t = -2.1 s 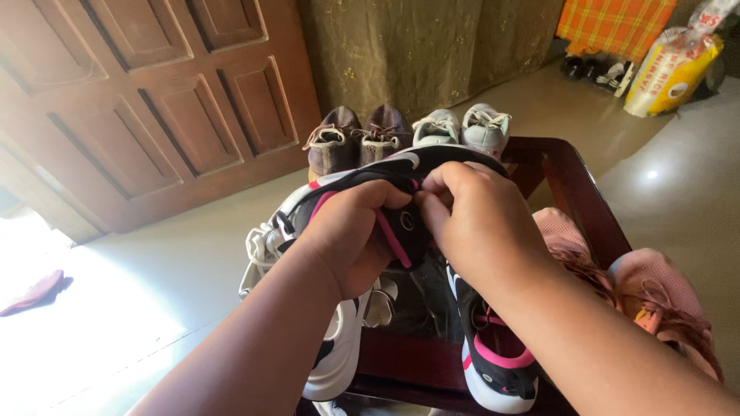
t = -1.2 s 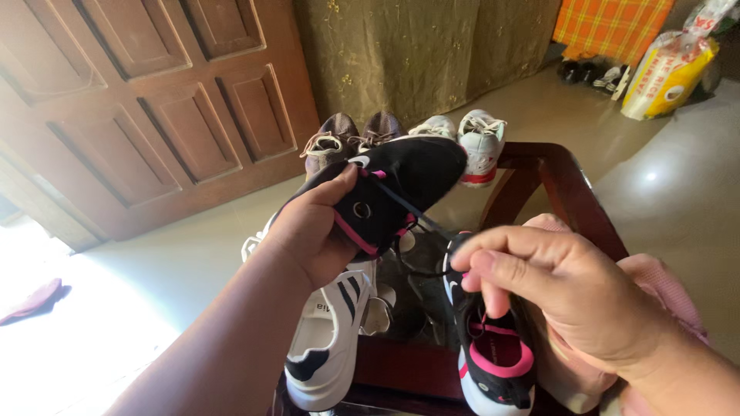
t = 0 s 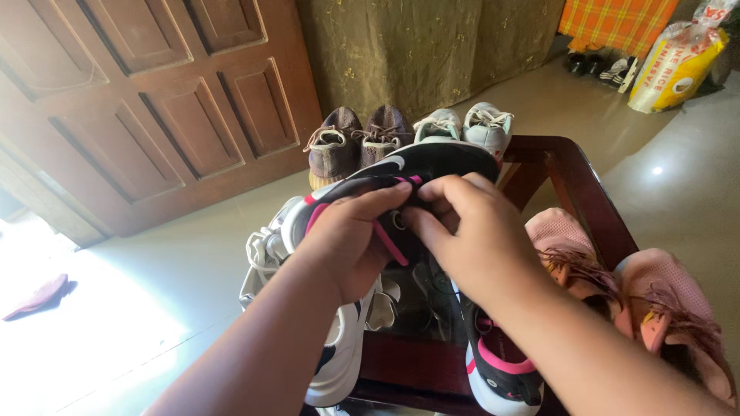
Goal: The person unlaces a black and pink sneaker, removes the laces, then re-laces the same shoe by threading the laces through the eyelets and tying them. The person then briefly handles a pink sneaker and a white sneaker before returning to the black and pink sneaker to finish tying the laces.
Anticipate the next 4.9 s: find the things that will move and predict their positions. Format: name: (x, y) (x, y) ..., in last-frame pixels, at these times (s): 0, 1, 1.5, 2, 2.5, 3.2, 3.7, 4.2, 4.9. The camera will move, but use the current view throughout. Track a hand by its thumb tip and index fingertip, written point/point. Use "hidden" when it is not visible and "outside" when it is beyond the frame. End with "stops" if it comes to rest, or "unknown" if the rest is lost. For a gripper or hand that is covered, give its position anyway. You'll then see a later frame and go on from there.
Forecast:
black and pink sneaker: (391, 194) (356, 181) (273, 172) (390, 193) (389, 193) (389, 202) (393, 196) (392, 191) (360, 191)
black shoelace: (416, 202) (412, 209) (413, 185) (430, 270) (428, 265) (419, 278) (421, 278) (415, 279) (425, 174)
left hand: (400, 183)/(411, 184) (383, 185)/(386, 187) (308, 160)/(308, 160) (404, 175)/(417, 172) (393, 171)/(406, 174) (389, 168)/(409, 178) (398, 173)/(418, 182) (378, 161)/(402, 169) (342, 161)/(368, 171)
right hand: (418, 212)/(431, 202) (434, 216)/(418, 232) (507, 205)/(497, 227) (425, 195)/(431, 180) (425, 205)/(435, 194) (414, 197)/(423, 189) (436, 196)/(440, 180) (410, 192)/(437, 192) (464, 179)/(459, 206)

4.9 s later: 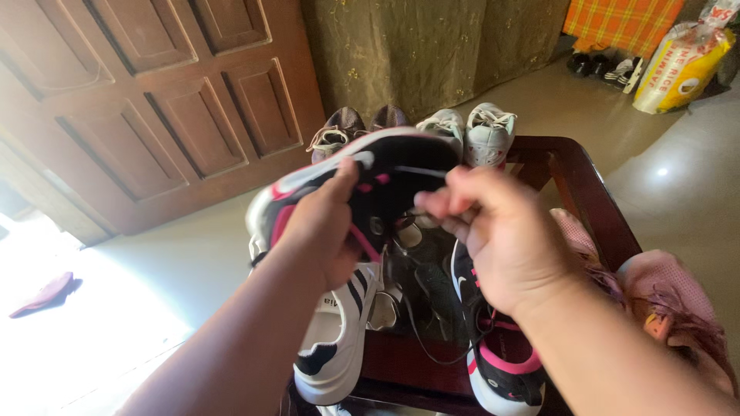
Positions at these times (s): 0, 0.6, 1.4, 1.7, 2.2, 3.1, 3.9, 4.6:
black and pink sneaker: (361, 191) (328, 180) (398, 205) (399, 206) (393, 192) (374, 194) (360, 175) (309, 163)
black shoelace: (425, 173) (443, 194) (437, 228) (428, 226) (421, 211) (427, 190) (426, 190) (455, 190)
left hand: (343, 161)/(369, 171) (309, 151)/(326, 158) (379, 169)/(415, 185) (381, 172)/(417, 184) (350, 158)/(391, 171) (349, 160)/(373, 172) (321, 137)/(355, 150) (256, 141)/(289, 147)
right hand: (465, 178)/(460, 205) (506, 230)/(506, 249) (439, 199)/(438, 192) (434, 205)/(435, 200) (447, 198)/(438, 204) (452, 176)/(448, 153) (456, 205)/(451, 231) (531, 195)/(527, 210)

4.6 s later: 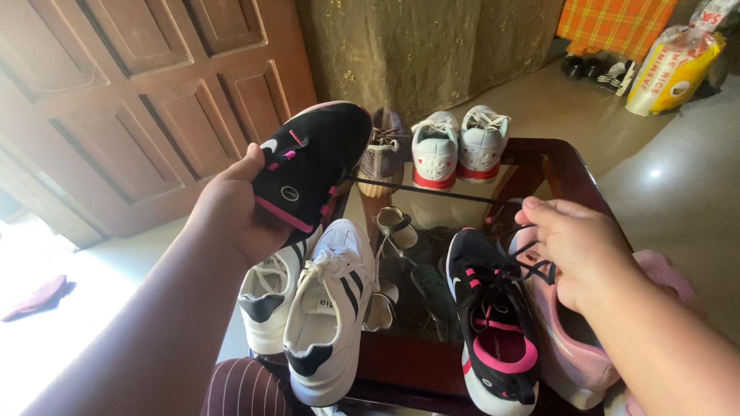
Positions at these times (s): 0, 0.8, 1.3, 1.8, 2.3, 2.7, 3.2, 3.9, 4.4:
black and pink sneaker: (306, 168) (338, 162) (379, 166) (331, 164) (403, 233) (410, 199) (412, 228) (416, 253) (416, 206)
black and pink sneaker: (491, 321) (491, 321) (491, 321) (491, 321) (491, 321) (491, 321) (491, 321) (498, 301) (497, 193)
black shoelace: (451, 195) (430, 168) (444, 169) (510, 171) (399, 181) (405, 187) (412, 194) stops
left hand: (254, 146)/(287, 151) (323, 169)/(334, 160) (357, 156)/(376, 152) (299, 138)/(320, 137) (356, 186)/(404, 188) (373, 194)/(423, 186) (415, 247)/(414, 253) (416, 318)/(412, 290) (463, 252)/(466, 256)
right hand: (527, 200)/(523, 215) (427, 183)/(419, 174) (431, 171)/(423, 178) (531, 152)/(523, 152) (391, 179)/(390, 182) (402, 213)/(393, 197) (428, 281)/(397, 246) (511, 285)/(500, 262) (488, 235)/(500, 202)

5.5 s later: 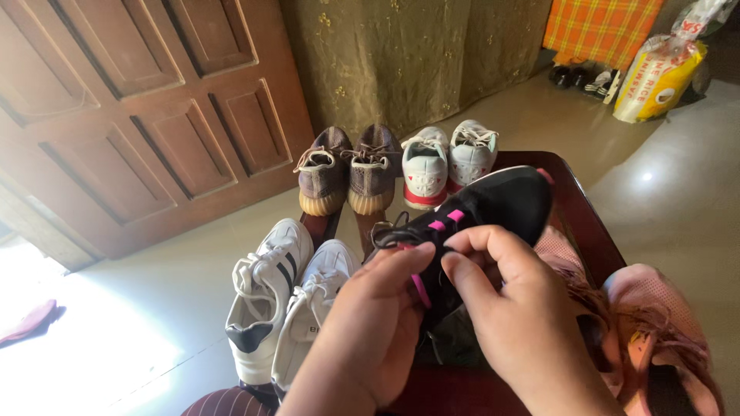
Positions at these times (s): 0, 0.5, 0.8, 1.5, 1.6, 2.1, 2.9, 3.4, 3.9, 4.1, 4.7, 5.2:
black and pink sneaker: (462, 237) (458, 265) (447, 254) (404, 243) (408, 255) (421, 261) (388, 242) (440, 245) (437, 231) (432, 229) (438, 222) (441, 221)
black shoelace: (451, 245) (453, 255) (456, 233) (398, 221) (409, 239) (435, 264) (390, 224) (447, 219) (449, 211) (439, 207) (446, 224) (435, 233)
left hand: (421, 239)/(430, 239) (414, 238)/(463, 242) (410, 235)/(460, 238) (383, 280)/(391, 232) (387, 266)/(404, 237) (394, 245)/(432, 244) (362, 257)/(377, 229) (411, 245)/(422, 241) (399, 220)/(408, 225) (391, 214)/(403, 224) (417, 218)/(432, 221) (427, 231)/(424, 222)
right hand: (447, 260)/(449, 249) (433, 269)/(446, 256) (465, 235)/(463, 232) (486, 246)/(498, 213) (425, 271)/(434, 258) (423, 278)/(433, 269) (564, 203)/(534, 189) (435, 264)/(443, 244) (444, 272)/(449, 254) (443, 273)/(438, 246) (439, 249)/(447, 250) (451, 242)/(440, 257)

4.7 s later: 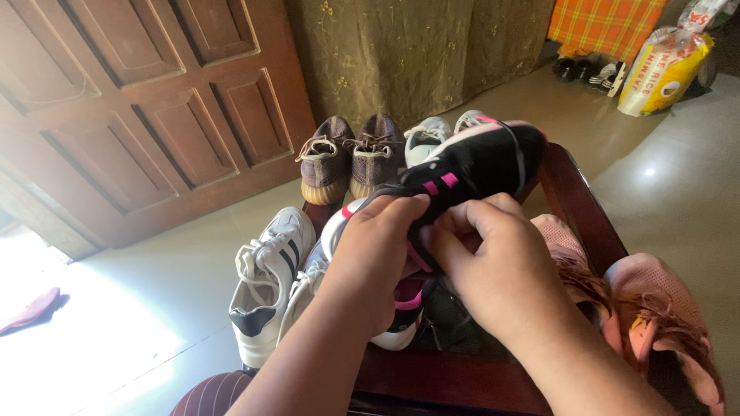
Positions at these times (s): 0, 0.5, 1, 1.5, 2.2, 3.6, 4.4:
black and pink sneaker: (437, 191) (433, 195) (403, 188) (373, 188) (423, 222) (440, 199) (413, 192)
black shoelace: (445, 208) (433, 215) (450, 206) (440, 190) (443, 199) (430, 213) (437, 196)
left hand: (416, 201)/(431, 205) (426, 215)/(422, 207) (404, 217)/(396, 197) (390, 220)/(372, 198) (407, 247)/(405, 213) (352, 198)/(407, 206) (402, 186)/(411, 193)
right hand: (438, 233)/(445, 234) (449, 224)/(439, 240) (469, 209)/(499, 237) (488, 201)/(469, 212) (552, 162)/(547, 145) (440, 250)/(422, 255) (439, 219)/(447, 196)

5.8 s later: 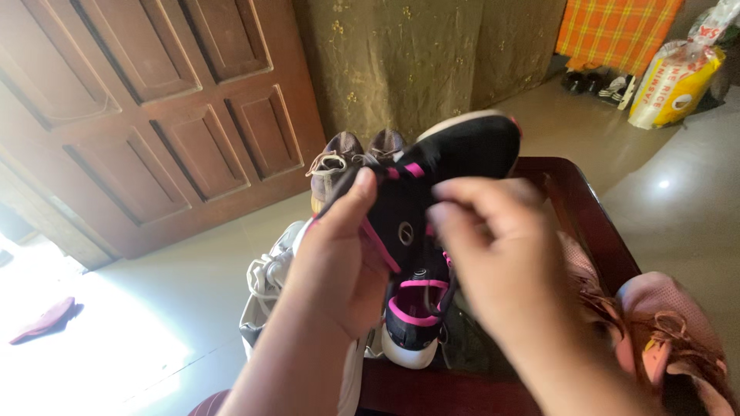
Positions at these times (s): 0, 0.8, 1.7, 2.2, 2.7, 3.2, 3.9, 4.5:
black and pink sneaker: (410, 191) (421, 235) (405, 266) (411, 269) (417, 272) stops
black shoelace: (425, 194) (438, 236) (411, 261) (418, 268) (477, 301) (465, 278) (471, 225) (434, 260)
left hand: (362, 174)/(394, 171) (414, 237)/(428, 219) (391, 259)/(394, 243) (396, 258)/(401, 250) (408, 280)/(407, 257) (407, 277)/(400, 247) (416, 278)/(412, 251) (408, 264)/(416, 253)
right hand: (442, 218)/(448, 200) (438, 258)/(443, 245) (413, 282)/(413, 262) (422, 274)/(426, 278) (521, 208)/(473, 203) (447, 320)/(462, 287) (484, 237)/(494, 203) (498, 232)/(510, 205)

